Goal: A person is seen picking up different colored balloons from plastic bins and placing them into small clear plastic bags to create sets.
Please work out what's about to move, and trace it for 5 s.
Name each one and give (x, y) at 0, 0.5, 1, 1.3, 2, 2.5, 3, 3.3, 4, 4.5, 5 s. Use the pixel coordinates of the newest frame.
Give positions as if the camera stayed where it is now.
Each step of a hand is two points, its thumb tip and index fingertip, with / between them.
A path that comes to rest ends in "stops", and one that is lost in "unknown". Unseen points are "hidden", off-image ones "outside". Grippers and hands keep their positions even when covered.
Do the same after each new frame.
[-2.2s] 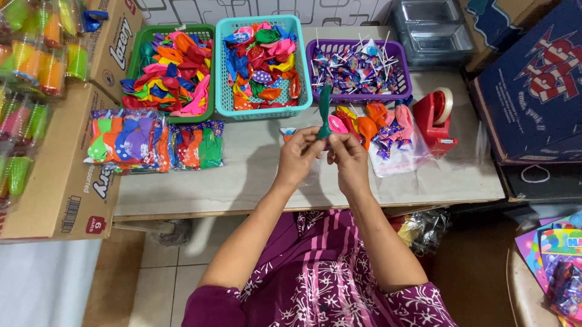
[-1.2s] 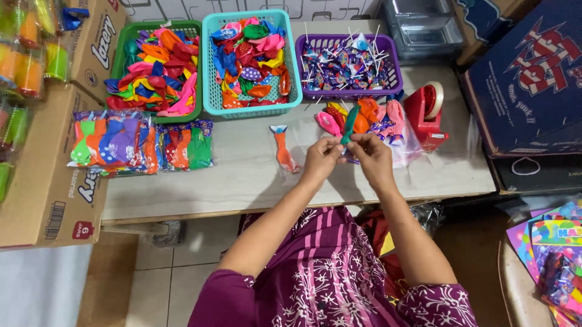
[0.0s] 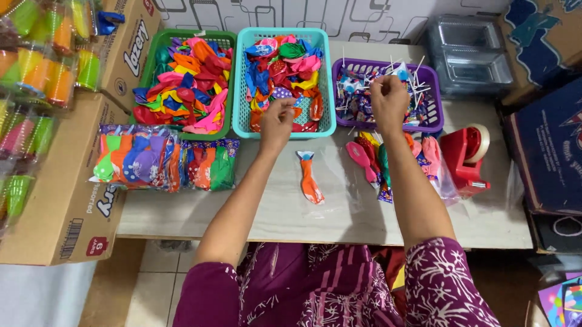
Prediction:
plain orange balloon: (295, 112) (295, 112) (295, 112) (292, 113) (321, 128) (362, 152) (336, 137) (341, 147) (347, 147) (354, 157) (357, 163)
purple-wrapped lollipop: hidden (317, 124) (330, 139) (340, 141) (334, 142) (380, 144) (358, 208) (356, 202) (354, 190) (352, 196) (351, 200)
left hand: (290, 111)/(295, 100) (308, 127)/(309, 119) (281, 111)/(285, 105) (285, 115)/(285, 109) (323, 115)/(316, 123) (349, 168)/(352, 169) (344, 149)/(341, 147) (350, 158)/(345, 151) (360, 174)/(354, 157) (352, 186)/(351, 177) (351, 188)/(350, 190)
right hand: (375, 85)/(375, 85) (325, 118)/(329, 109) (333, 129)/(332, 124) (345, 131)/(343, 126) (331, 132)/(331, 130) (378, 137)/(379, 137) (353, 198)/(350, 193) (352, 190)/(350, 182) (357, 185)/(367, 168) (358, 191)/(360, 185) (357, 195)/(359, 190)

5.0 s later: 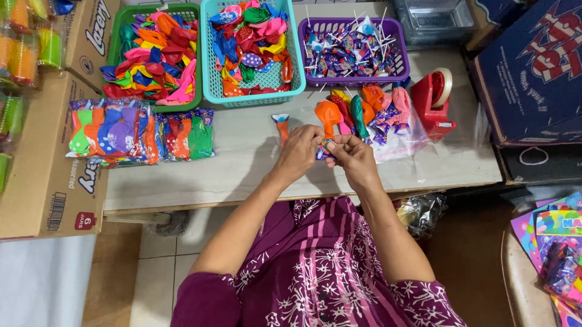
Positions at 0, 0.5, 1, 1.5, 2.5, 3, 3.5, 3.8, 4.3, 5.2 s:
plain orange balloon: (328, 116) (329, 108) (330, 106) (334, 120) (354, 110) (370, 105) stops
purple polka-dot balloon: (252, 60) (252, 60) (252, 60) (252, 60) (252, 60) (252, 60) (252, 60) (255, 60) (257, 63) (289, 48)
purple-wrapped lollipop: (324, 150) (325, 146) (325, 144) (326, 153) (355, 144) (374, 138) hidden hidden hidden hidden
left hand: (322, 137)/(322, 139) (319, 141)/(321, 142) (322, 137)/(320, 131) (322, 145)/(320, 142) (348, 140)/(347, 133) (293, 103)/(302, 91) (237, 68)/(245, 60) (256, 82)/(256, 70) (254, 58)/(252, 47) (298, 60)/(296, 57)
right hand: (329, 144)/(331, 141) (331, 136)/(333, 133) (330, 133)/(332, 129) (332, 141)/(332, 140) (364, 134)/(365, 130) (381, 109)/(383, 103) (298, 66)/(296, 61) (273, 63)/(267, 59) (262, 55)/(260, 50) (294, 33)/(294, 32)

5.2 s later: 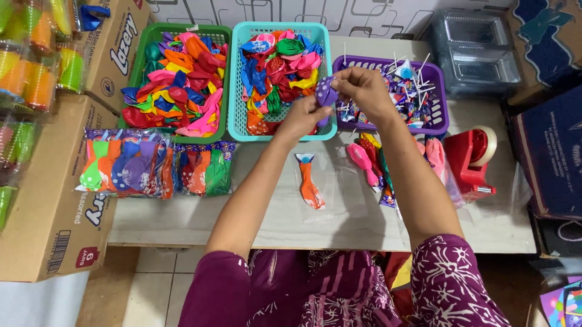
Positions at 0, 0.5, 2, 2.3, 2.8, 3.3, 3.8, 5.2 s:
purple polka-dot balloon: (326, 95) (304, 88) (319, 177) (324, 183) (321, 177) (328, 183) (337, 183) (356, 189)
purple-wrapped lollipop: hidden hidden (336, 223) (337, 227) (335, 225) (337, 228) (344, 230) (349, 231)
left hand: (333, 108)/(331, 102) (312, 114)/(308, 95) (334, 192)/(326, 170) (329, 193)/(324, 176) (333, 200)/(318, 168) (338, 207)/(321, 174) (340, 215)/(341, 209) (344, 216)/(342, 209)
right hand: (333, 82)/(333, 80) (375, 94)/(375, 87) (337, 214)/(339, 198) (337, 220)/(345, 199) (337, 220)/(346, 198) (340, 217)/(341, 202) (348, 212)/(349, 207) (353, 211)/(355, 212)

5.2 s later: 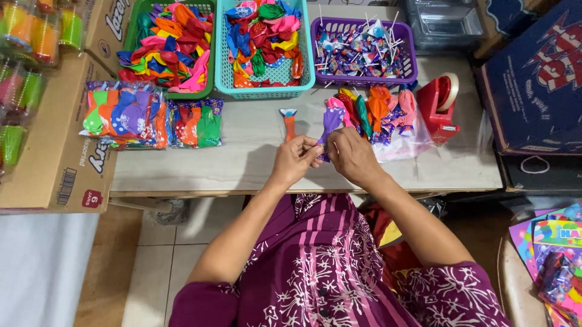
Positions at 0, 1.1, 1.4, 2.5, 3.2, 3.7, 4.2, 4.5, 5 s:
purple polka-dot balloon: (331, 124) (366, 111) stops
green balloon: (257, 64) (257, 64) (257, 64) (272, 77) (294, 117) (280, 95) (296, 109) (298, 109) (300, 107)
purple-wrapped lollipop: (324, 154) (355, 132) stops
purple-wrapped lollipop: hidden hidden hidden (309, 71) (323, 83) (309, 147) (308, 141) stops
left hand: (322, 149)/(320, 145) (288, 80)/(296, 70) (236, 69)/(245, 61) (264, 49)/(272, 55) (299, 117)/(304, 121) (289, 103)/(288, 93) (307, 120)/(304, 102) (314, 123)/(307, 105) (312, 125)/(306, 111)
right hand: (329, 142)/(330, 142) (348, 70)/(343, 66) (334, 71)/(327, 67) (306, 55)/(303, 51) (318, 73)/(317, 73) (307, 148)/(307, 136) (308, 136)/(309, 122) (312, 135)/(319, 117) (315, 135)/(318, 122)

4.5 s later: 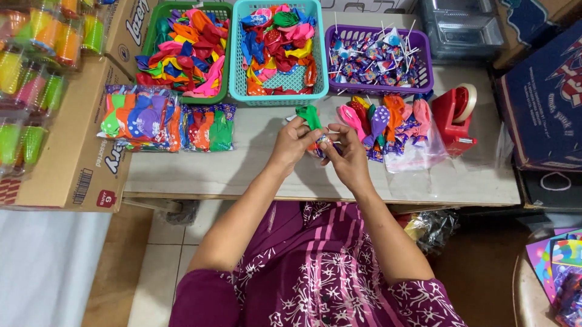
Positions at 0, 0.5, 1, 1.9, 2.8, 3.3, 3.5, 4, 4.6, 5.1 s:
green balloon: (310, 117) (313, 115) (320, 117) (341, 119) (328, 140) (372, 119) (365, 117) stops
purple-wrapped lollipop: (323, 147) (323, 151) (329, 150) (328, 149) (327, 168) (364, 153) (367, 148) stops
left hand: (326, 132)/(319, 114) (323, 134)/(318, 120) (325, 139)/(324, 137) (327, 142)/(324, 138) (335, 111)/(337, 109) (335, 97)/(339, 96) (323, 107)/(325, 103) (283, 79)/(289, 71) (296, 68)/(303, 63) (316, 65)/(314, 51)
right hand: (323, 144)/(331, 126) (327, 144)/(329, 131) (332, 145)/(335, 139) (335, 139)/(335, 138) (331, 164)/(334, 157) (370, 150)/(376, 143) (376, 134)/(386, 124) (377, 71)/(375, 66) (347, 66)/(341, 59) (331, 55)/(329, 53)

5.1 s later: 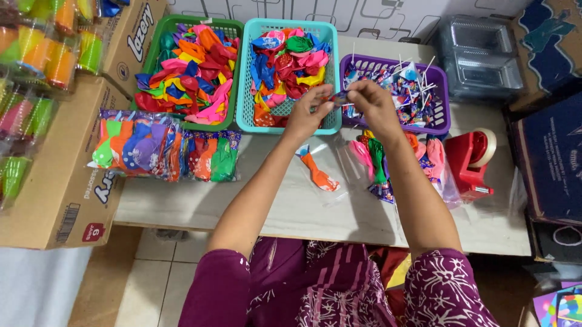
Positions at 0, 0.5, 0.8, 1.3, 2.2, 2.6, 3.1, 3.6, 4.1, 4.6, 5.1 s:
orange balloon with white print: (322, 104) (322, 104) (322, 104) (323, 101) (320, 132) (297, 148) (304, 156) (306, 158) (314, 161) (318, 158) (325, 153)
purple-wrapped lollipop: (340, 98) (325, 106) (337, 109) (349, 107) (337, 120) (322, 191) (323, 203) (322, 192) (325, 194) (328, 195) (331, 193)
left hand: (332, 102)/(330, 86) (320, 112)/(320, 105) (283, 97)/(287, 87) (319, 119)/(321, 106) (326, 147)/(328, 138) (297, 147)/(303, 135) (313, 166)/(315, 142) (326, 173)/(319, 149) (335, 181)/(319, 152) (316, 161)/(317, 158) (316, 175)/(310, 171)
right hand: (349, 94)/(347, 91) (322, 109)/(327, 102) (338, 100)/(340, 97) (355, 98)/(356, 100) (332, 121)/(335, 116) (321, 188)/(324, 179) (322, 198)/(321, 186) (325, 193)/(331, 175) (326, 188)/(332, 171) (330, 192)/(332, 178) (334, 189)/(337, 180)

